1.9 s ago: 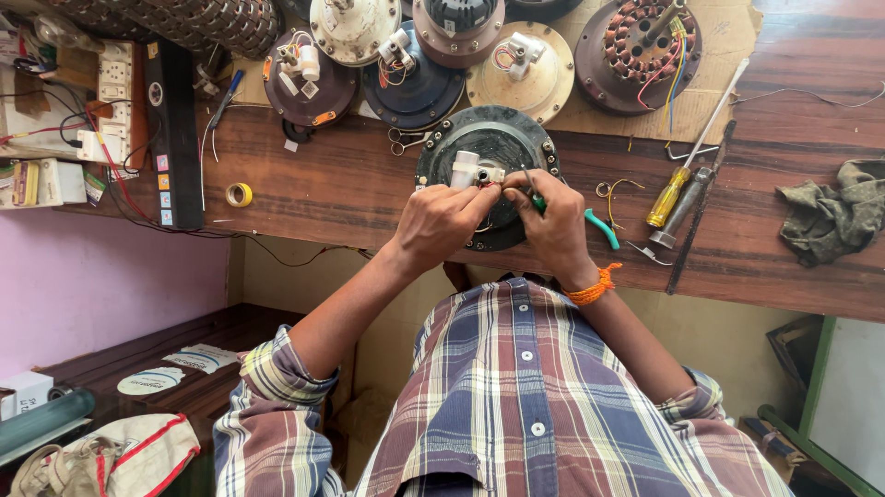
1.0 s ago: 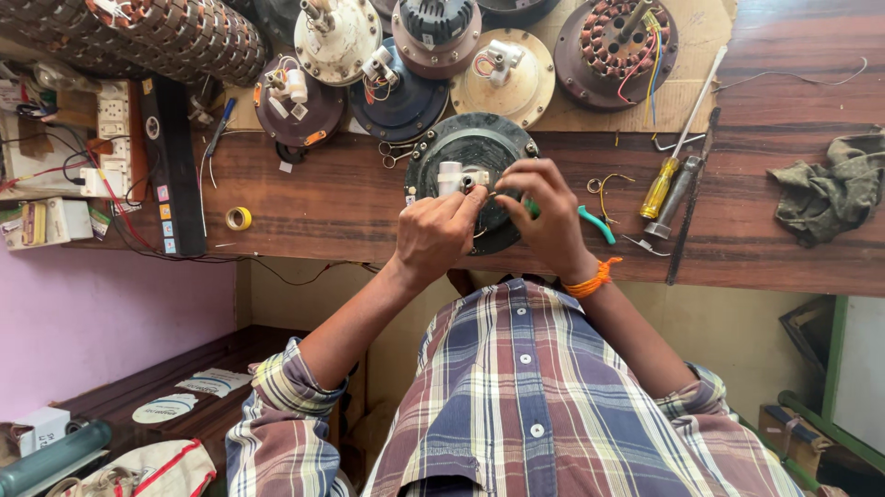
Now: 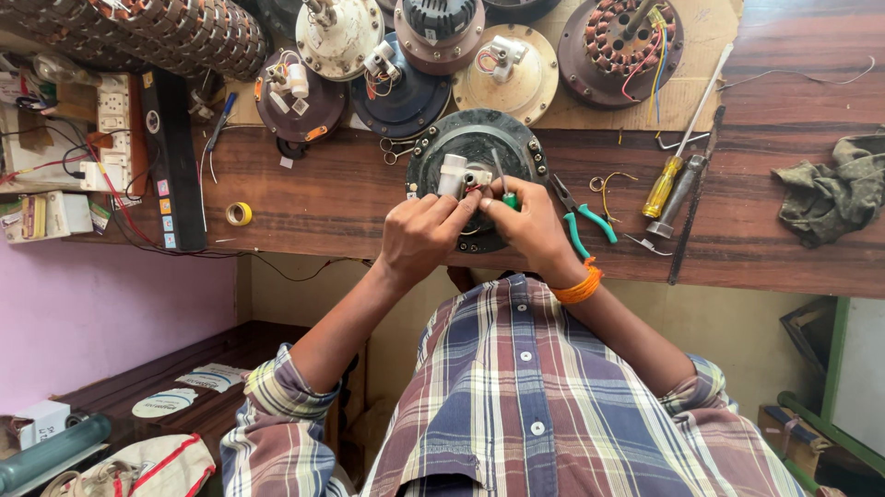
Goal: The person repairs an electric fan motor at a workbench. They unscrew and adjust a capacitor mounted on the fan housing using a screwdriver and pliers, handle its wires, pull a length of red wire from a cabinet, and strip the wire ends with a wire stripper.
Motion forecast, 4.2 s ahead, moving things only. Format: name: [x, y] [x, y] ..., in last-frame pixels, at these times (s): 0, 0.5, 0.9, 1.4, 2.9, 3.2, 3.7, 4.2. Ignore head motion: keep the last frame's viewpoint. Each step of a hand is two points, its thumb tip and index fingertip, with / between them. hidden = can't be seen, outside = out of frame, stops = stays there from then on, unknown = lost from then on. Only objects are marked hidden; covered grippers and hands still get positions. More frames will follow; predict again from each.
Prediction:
green-handled screwdriver: [507, 192] [514, 212] [523, 212] [515, 202] [518, 202] [549, 178] [535, 186] [537, 185]
left hand: [459, 213]/[476, 188] [468, 208]/[483, 186] [476, 208]/[487, 183] [479, 203]/[490, 179] [486, 200]/[491, 178] [484, 204]/[490, 179] [491, 203]/[492, 174] [495, 197]/[491, 180]
right hand: [483, 202]/[486, 200] [500, 207]/[501, 196] [498, 195]/[501, 188] [502, 195]/[503, 186] [510, 195]/[504, 186] [521, 178]/[514, 188] [510, 181]/[510, 174] [508, 183]/[507, 183]

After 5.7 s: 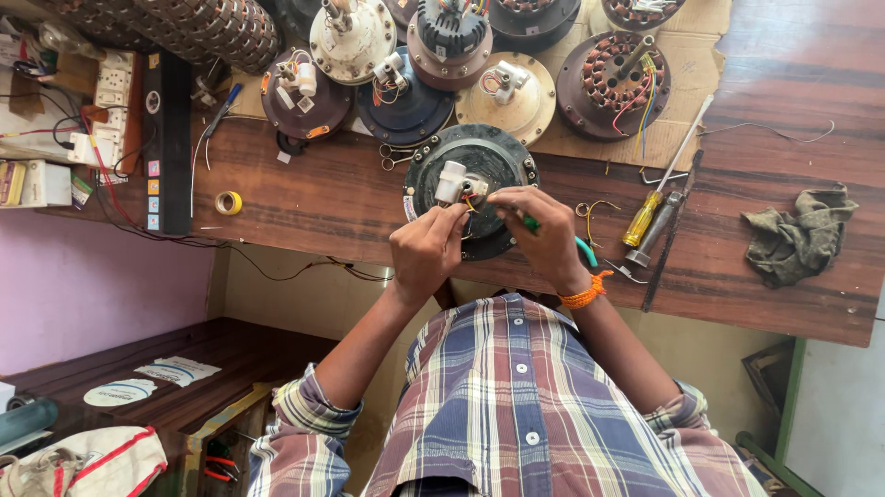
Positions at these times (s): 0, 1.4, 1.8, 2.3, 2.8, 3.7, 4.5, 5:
green-handled screwdriver: [521, 215] [511, 217] [501, 216] [508, 210] [557, 212] [505, 219] stops
left hand: [464, 213]/[463, 205] [473, 205]/[475, 195] [475, 206]/[475, 196] [451, 188]/[433, 154] [474, 194]/[465, 175] [446, 207]/[455, 190] stops
right hand: [500, 209]/[493, 196] [491, 206]/[487, 195] [491, 208]/[487, 196] [493, 202]/[491, 192] [563, 218]/[556, 200] [502, 223]/[503, 213] [495, 231]/[508, 210] [491, 237]/[503, 211]

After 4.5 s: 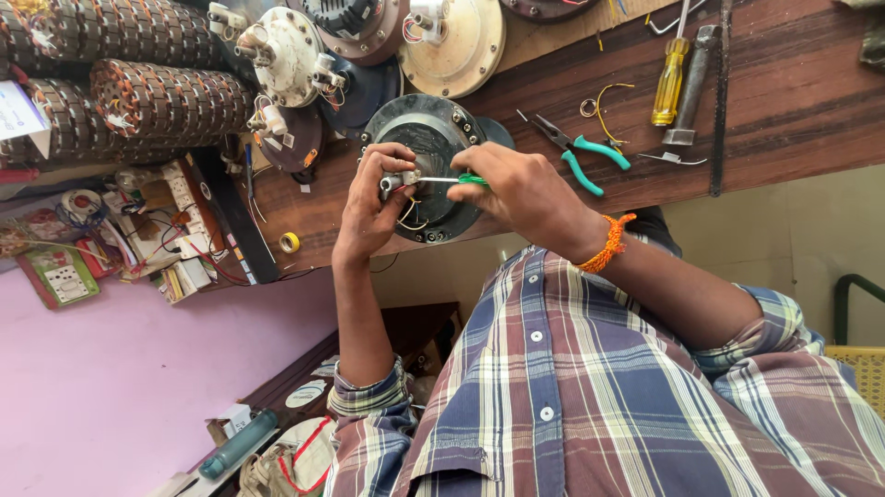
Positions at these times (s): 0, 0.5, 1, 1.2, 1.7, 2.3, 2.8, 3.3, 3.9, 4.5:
green-handled screwdriver: [462, 179] [457, 180] [454, 174] [457, 176] [456, 177] [450, 179] [443, 178] [459, 173] [446, 177] [435, 175]
left hand: [415, 187]/[407, 169] [416, 185]/[409, 169] [414, 185]/[408, 169] [414, 185]/[409, 168] [411, 189]/[405, 172] [406, 190]/[398, 173] [407, 188]/[399, 174] [398, 187]/[389, 164] [392, 184]/[388, 156] [396, 184]/[393, 156]
right hand: [454, 196]/[460, 167] [455, 204]/[457, 170] [453, 173]/[470, 160] [457, 193]/[471, 170] [453, 194]/[481, 168] [445, 195]/[479, 173] [449, 184]/[482, 172] [442, 190]/[450, 173] [425, 199]/[440, 176] [428, 176]/[420, 167]

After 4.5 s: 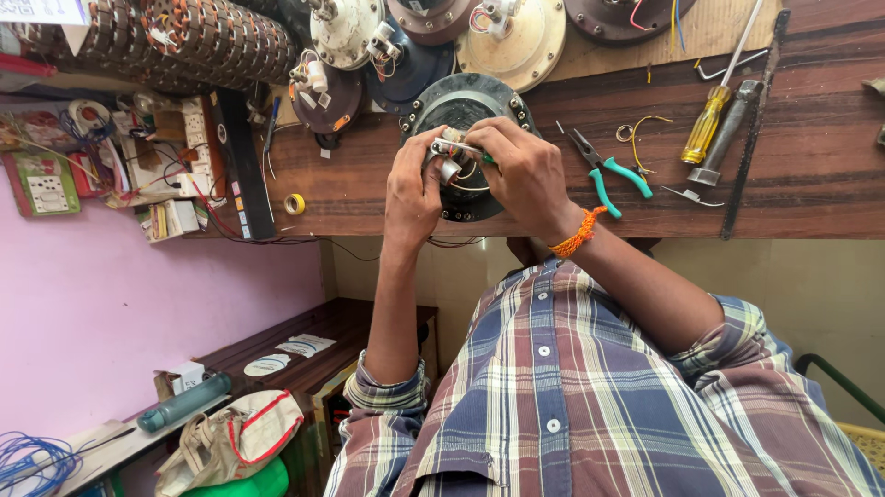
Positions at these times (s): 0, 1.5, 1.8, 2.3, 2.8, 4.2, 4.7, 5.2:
left hand: [436, 157]/[440, 129] [439, 160]/[455, 126] [440, 164]/[450, 127] [457, 153]/[442, 134] [458, 157]/[447, 129] [461, 177]/[462, 125] [461, 162]/[455, 123] [434, 158]/[431, 130]

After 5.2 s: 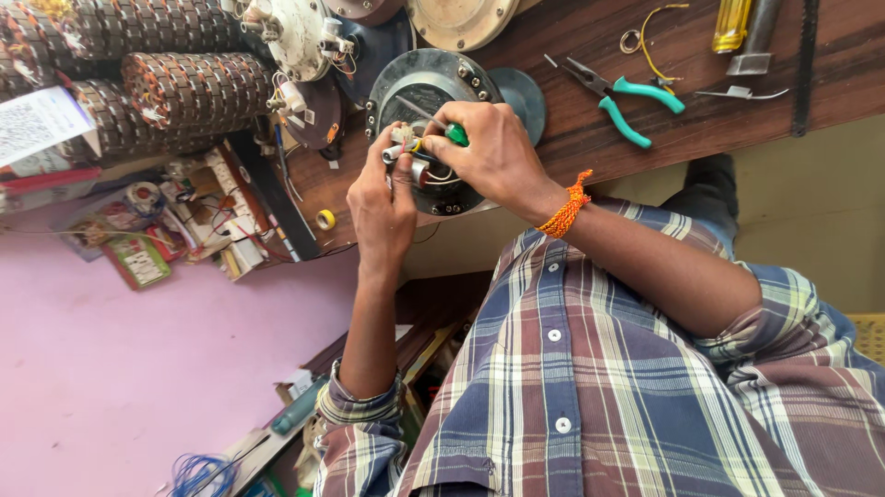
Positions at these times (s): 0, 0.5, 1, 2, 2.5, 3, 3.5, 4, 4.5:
green-handled screwdriver: [445, 127] [417, 135] [430, 137] [480, 119] [471, 112] [488, 96] [482, 110] [565, 70] outside
left hand: [405, 151]/[394, 121] [385, 158]/[380, 132] [396, 158]/[392, 131] [437, 149]/[419, 118] [448, 144]/[424, 111] [454, 140]/[432, 111] [454, 144]/[429, 109] [455, 132]/[436, 109] [439, 146]/[433, 118]
right hand: [428, 141]/[436, 132] [406, 146]/[421, 138] [414, 144]/[429, 139] [457, 136]/[461, 129] [455, 130]/[466, 120] [458, 121]/[467, 123] [459, 128]/[472, 127] [533, 66]/[528, 75] [697, 35]/outside

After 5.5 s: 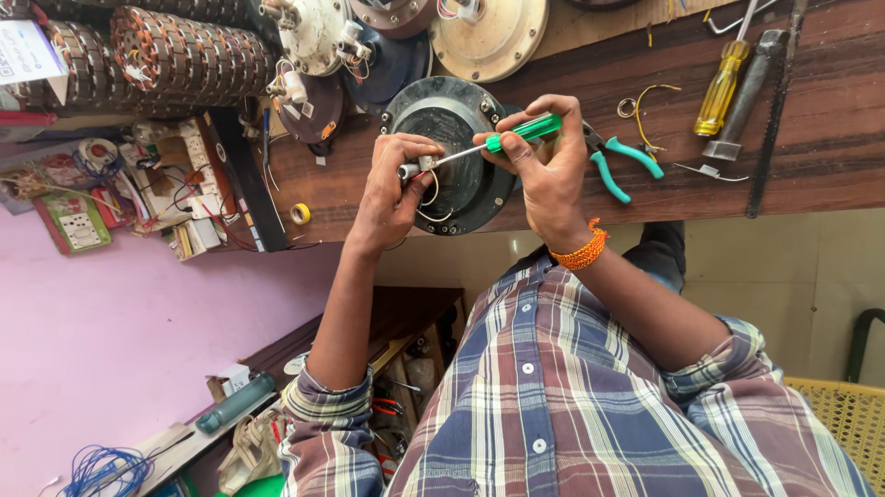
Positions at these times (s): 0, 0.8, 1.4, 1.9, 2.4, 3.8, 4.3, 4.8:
green-handled screwdriver: [495, 142] [488, 153] [508, 107] [537, 72] [536, 58] [542, 62] [755, 107] [691, 154]
dark green fan motor with white capacitor: [447, 155] [445, 156] [464, 138] [468, 123] [472, 117] [467, 123] [446, 146] [446, 149]
left hand: [430, 177]/[434, 155] [426, 177]/[427, 154] [453, 139]/[451, 116] [474, 110]/[466, 92] [475, 104]/[466, 83] [476, 114]/[466, 90] [468, 179]/[411, 131] [433, 177]/[403, 137]
right hand: [502, 131]/[529, 106] [490, 161]/[517, 126] [515, 115]/[533, 54] [545, 60]/[562, 23] [539, 48]/outside [549, 41]/[571, 18] [796, 76]/[770, 85] [675, 124]/[672, 104]

